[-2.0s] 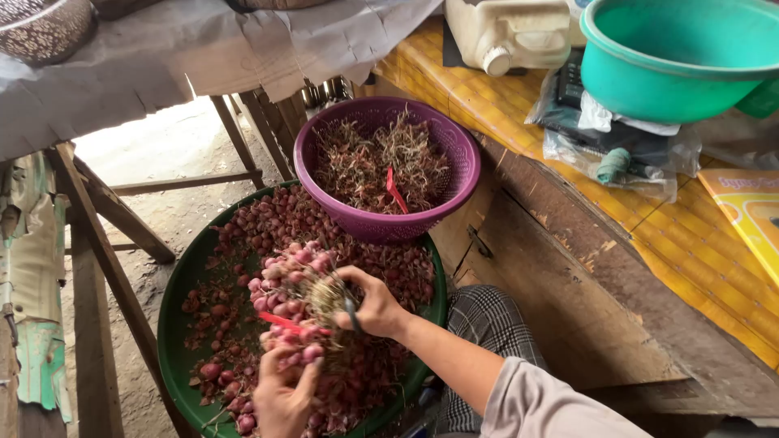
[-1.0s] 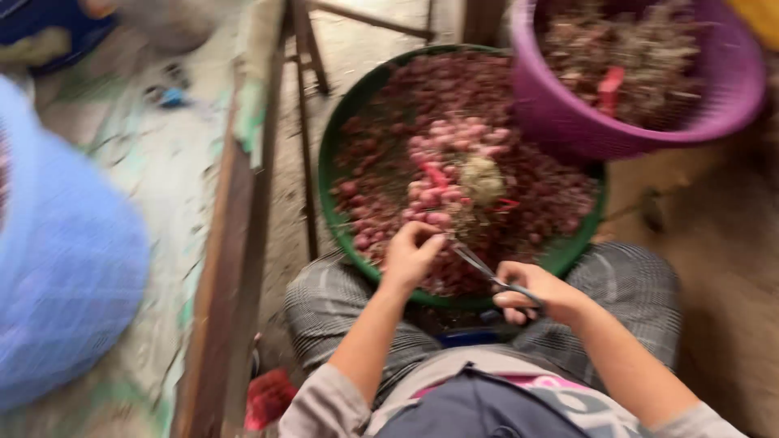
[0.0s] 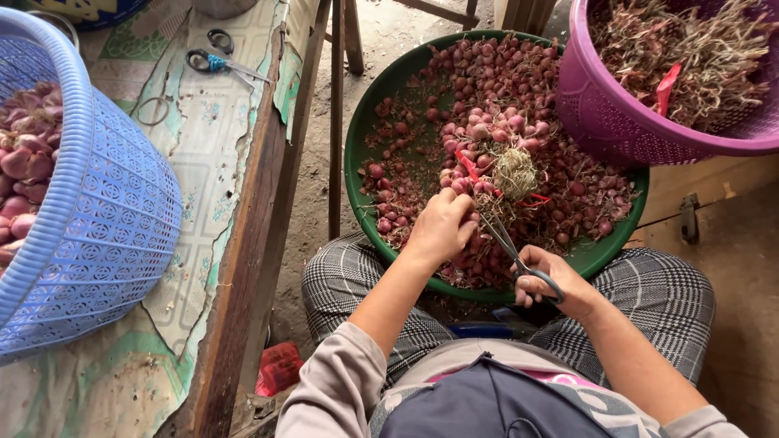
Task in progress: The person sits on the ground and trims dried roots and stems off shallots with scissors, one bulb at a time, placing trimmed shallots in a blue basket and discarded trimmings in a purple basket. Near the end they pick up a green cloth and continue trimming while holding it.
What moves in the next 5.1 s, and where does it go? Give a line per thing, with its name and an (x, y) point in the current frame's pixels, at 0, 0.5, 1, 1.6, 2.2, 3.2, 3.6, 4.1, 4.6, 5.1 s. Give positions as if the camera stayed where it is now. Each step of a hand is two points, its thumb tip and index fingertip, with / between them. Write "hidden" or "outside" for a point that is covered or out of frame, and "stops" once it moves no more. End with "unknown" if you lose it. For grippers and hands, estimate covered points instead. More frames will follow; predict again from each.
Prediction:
dark-handled metal scissors: (519, 264) (520, 282) (497, 267) (517, 281) (495, 281) (501, 257) (491, 242) (507, 254) (510, 245) (510, 253)
left hand: (474, 217)/(468, 204) (468, 247)/(452, 233) (462, 254)/(461, 247) (445, 231)/(443, 222) (454, 238)/(463, 242) (457, 210)/(449, 204) (462, 216)/(456, 219) (471, 223)/(465, 228) (454, 217)/(448, 214) (457, 218)/(451, 210)
right hand: (519, 280)/(518, 270) (523, 299)/(524, 286) (491, 279)/(499, 274) (504, 297)/(509, 273) (494, 309)/(498, 278) (492, 267)/(497, 264) (474, 247)/(480, 244) (500, 269)/(506, 259) (499, 259)/(505, 248) (503, 267)/(507, 257)

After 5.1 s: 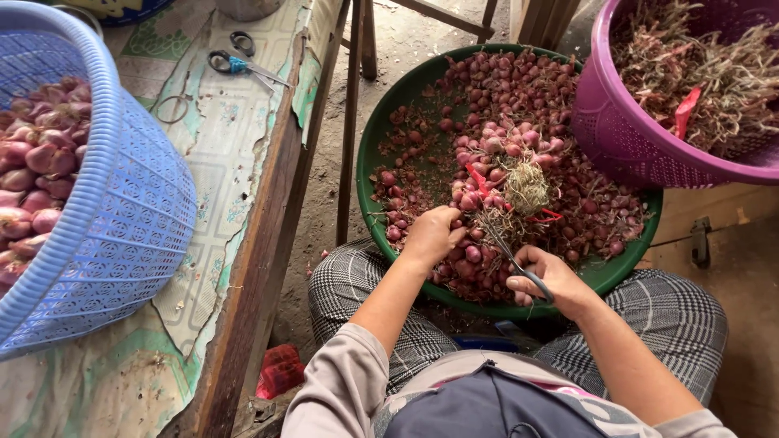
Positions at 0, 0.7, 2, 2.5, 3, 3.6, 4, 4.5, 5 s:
dark-handled metal scissors: (517, 266) (501, 256) (499, 272) (533, 277) (516, 279) (507, 243) (435, 217) (363, 166) (533, 250)
handful of trimmed shallots: hidden hidden hidden (466, 249) (470, 255) (465, 247) (392, 222) hidden hidden
left hand: (465, 229)/(460, 220) (469, 223)/(462, 222) (473, 251)/(473, 255) (478, 252)/(471, 242) (484, 263)/(476, 250) (475, 253)/(476, 242) (406, 222)/(403, 210) (179, 124)/(1, 75) (466, 265)/(467, 264)
right hand: (510, 281)/(514, 271) (490, 266)/(499, 262) (496, 289)/(502, 278) (529, 296)/(533, 283) (510, 294)/(518, 283) (492, 268)/(495, 238) (414, 243)/(411, 205) (344, 205)/(345, 149) (520, 272)/(530, 249)

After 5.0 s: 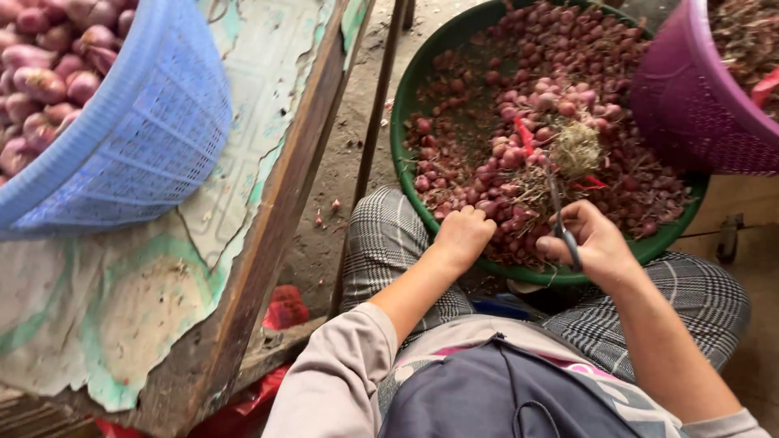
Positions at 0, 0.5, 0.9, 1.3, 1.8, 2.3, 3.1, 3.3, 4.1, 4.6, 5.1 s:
dark-handled metal scissors: (559, 223) (555, 241) (520, 255) (526, 252) (531, 241) (514, 232) (528, 249) (524, 255) (528, 238) (519, 237) (516, 237)
handful of trimmed shallots: hidden hidden (489, 216) (493, 219) hidden hidden (471, 197) (475, 203) hidden hidden hidden
left hand: (483, 231)/(484, 230) (477, 212)/(477, 200) (490, 214)/(484, 211) (498, 217)/(491, 213) (488, 221)/(483, 199) (490, 215)/(479, 205) (458, 185)/(467, 182) (461, 191)/(474, 188) (477, 183)/(470, 169) (482, 201)/(477, 197) (483, 205)/(480, 204)
right hand: (542, 243)/(554, 223) (536, 253)/(547, 235) (506, 266)/(521, 250) (509, 257)/(527, 247) (515, 245)/(525, 235) (497, 241)/(506, 236) (521, 270)/(525, 249) (512, 270)/(520, 249) (509, 238)/(516, 232) (512, 260)/(518, 252) (503, 247)/(512, 239)

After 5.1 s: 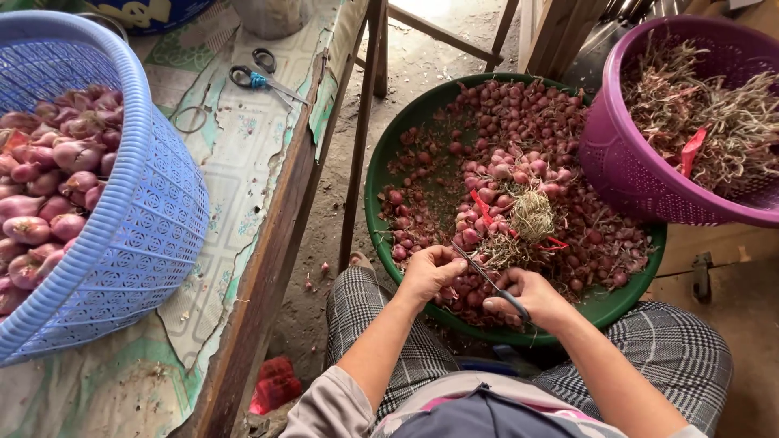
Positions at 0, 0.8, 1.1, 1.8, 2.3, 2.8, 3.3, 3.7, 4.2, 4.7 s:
dark-handled metal scissors: (499, 291) (496, 300) (502, 284) (610, 287) (539, 269) (498, 278) (496, 277) (492, 272) (490, 262) (410, 191)
handful of trimmed shallots: hidden hidden hidden hidden (444, 227) (446, 242) (445, 240) (447, 243) (447, 242) (232, 181)
left hand: (463, 262)/(461, 261) (452, 243)/(446, 236) (466, 247)/(463, 248) (436, 222)/(440, 221) (460, 224)/(460, 221) (459, 242)/(454, 234) (459, 240)/(453, 231) (459, 241)/(459, 238) (454, 232)/(451, 224) (242, 143)/(225, 142)
right hand: (487, 302)/(496, 292) (486, 308)/(490, 299) (492, 297)/(498, 293) (581, 287)/(599, 264) (535, 293)/(539, 278) (490, 289)/(494, 287) (485, 287)/(494, 284) (480, 278)/(485, 282) (470, 268)/(474, 242) (385, 229)/(382, 182)

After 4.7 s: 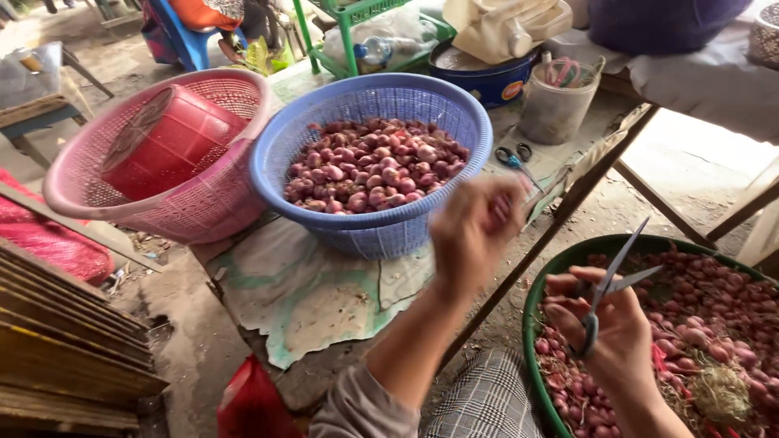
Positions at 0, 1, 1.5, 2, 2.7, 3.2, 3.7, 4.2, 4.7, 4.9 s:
dark-handled metal scissors: (600, 296) (752, 434) outside outside outside outside outside outside (660, 430) outside
handful of trimmed shallots: hidden hidden hidden hidden outside (620, 433) (600, 427) hidden hidden hidden
left hand: (525, 191)/(512, 185) outside (641, 417)/(639, 400) (633, 415)/(639, 397) outside outside/(618, 412) outside/(602, 419) (573, 400)/(580, 391) (621, 414)/(634, 406) (628, 405)/(632, 386)
right hand: (559, 313)/(575, 276) (705, 425)/(734, 407) outside outside outside outside outside outside outside/(678, 418) outside/(707, 433)

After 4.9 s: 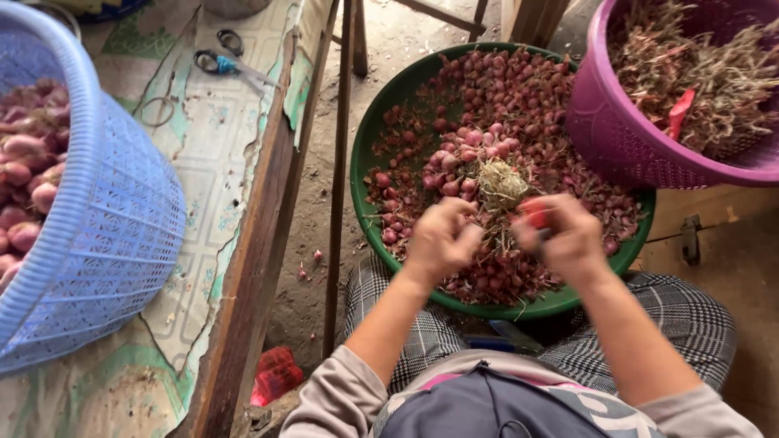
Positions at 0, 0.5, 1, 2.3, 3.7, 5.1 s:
dark-handled metal scissors: (532, 231) (575, 269) (502, 284) (497, 289) (507, 294) (451, 214)
handful of trimmed shallots: hidden hidden (460, 232) (445, 250) (431, 248) (389, 224)
left hand: (474, 229)/(470, 211) (461, 234)/(452, 216) (468, 235)/(457, 228) (457, 252)/(451, 245) (448, 250)/(440, 246) (418, 221)/(406, 217)
right hand: (534, 216)/(529, 207) (547, 272)/(562, 241) (494, 293)/(498, 293) (484, 300)/(494, 291) (497, 309)/(506, 299) (434, 247)/(432, 201)

